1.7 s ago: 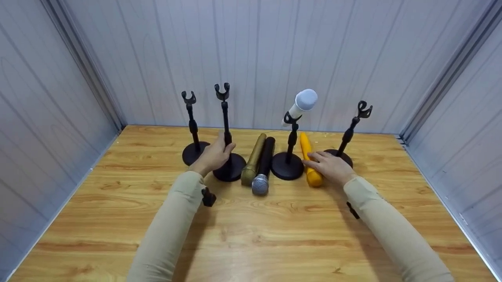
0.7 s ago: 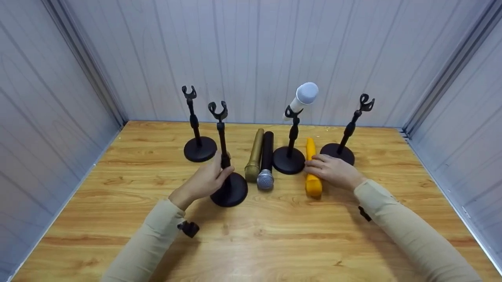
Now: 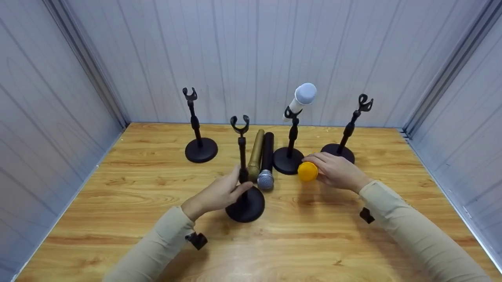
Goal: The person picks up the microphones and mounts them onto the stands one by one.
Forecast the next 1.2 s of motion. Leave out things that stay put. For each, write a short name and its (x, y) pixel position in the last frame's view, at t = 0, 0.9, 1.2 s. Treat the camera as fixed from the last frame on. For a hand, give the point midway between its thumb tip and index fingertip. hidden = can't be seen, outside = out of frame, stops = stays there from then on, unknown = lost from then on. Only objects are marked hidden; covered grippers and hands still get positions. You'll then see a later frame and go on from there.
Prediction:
black microphone stand: (244, 174) (283, 180) (287, 177)
orange microphone: (309, 167) (314, 130) (324, 108)
left hand: (249, 174) (287, 188) (292, 185)
right hand: (305, 167) (305, 133) (311, 106)

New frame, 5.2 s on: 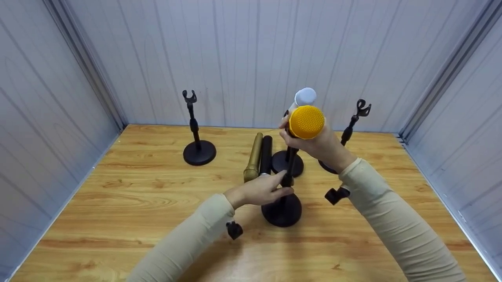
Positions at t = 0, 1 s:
right hand: (280, 130) (300, 128)

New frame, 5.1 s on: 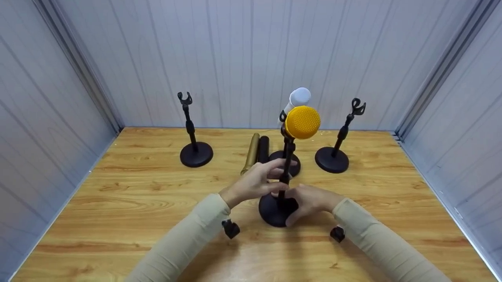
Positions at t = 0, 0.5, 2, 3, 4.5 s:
orange microphone: (300, 124) (300, 124) (300, 124) (300, 124) (296, 133)

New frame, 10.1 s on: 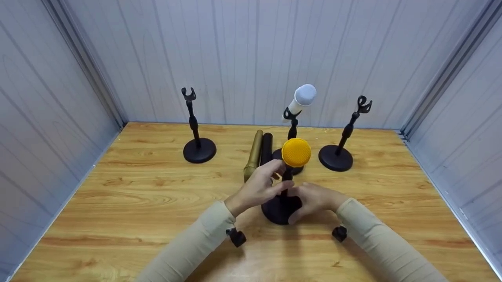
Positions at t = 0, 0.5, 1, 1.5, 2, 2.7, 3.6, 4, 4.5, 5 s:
left hand: (290, 177) (291, 172) (290, 177) (291, 176) (291, 175) (291, 176) (263, 183) (241, 178) (264, 188) (276, 207)
right hand: (282, 210) (283, 211) (281, 210) (283, 210) (284, 211) (282, 209) (295, 194) (311, 178) (304, 185) (287, 203)

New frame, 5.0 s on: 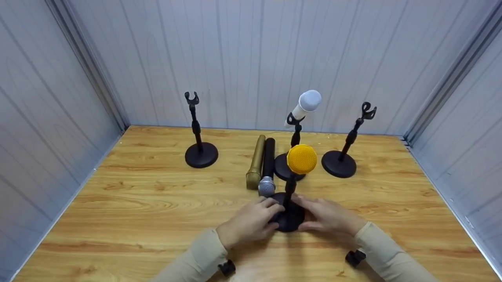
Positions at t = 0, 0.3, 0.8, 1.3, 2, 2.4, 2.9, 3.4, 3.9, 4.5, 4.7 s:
black microphone stand: (290, 188) (290, 188) (256, 197) (218, 170) (226, 141) stops
orange microphone: (300, 159) (301, 159) (258, 170) (207, 138) (221, 108) stops
left hand: (279, 214) (277, 218) (249, 226) (214, 200) (223, 170) (222, 170) (195, 142) (193, 127) (194, 123) (192, 124) (191, 126)
right hand: (290, 210) (287, 214) (258, 220) (227, 193) (232, 165) (230, 164) (252, 137) (266, 166) (262, 169) stops

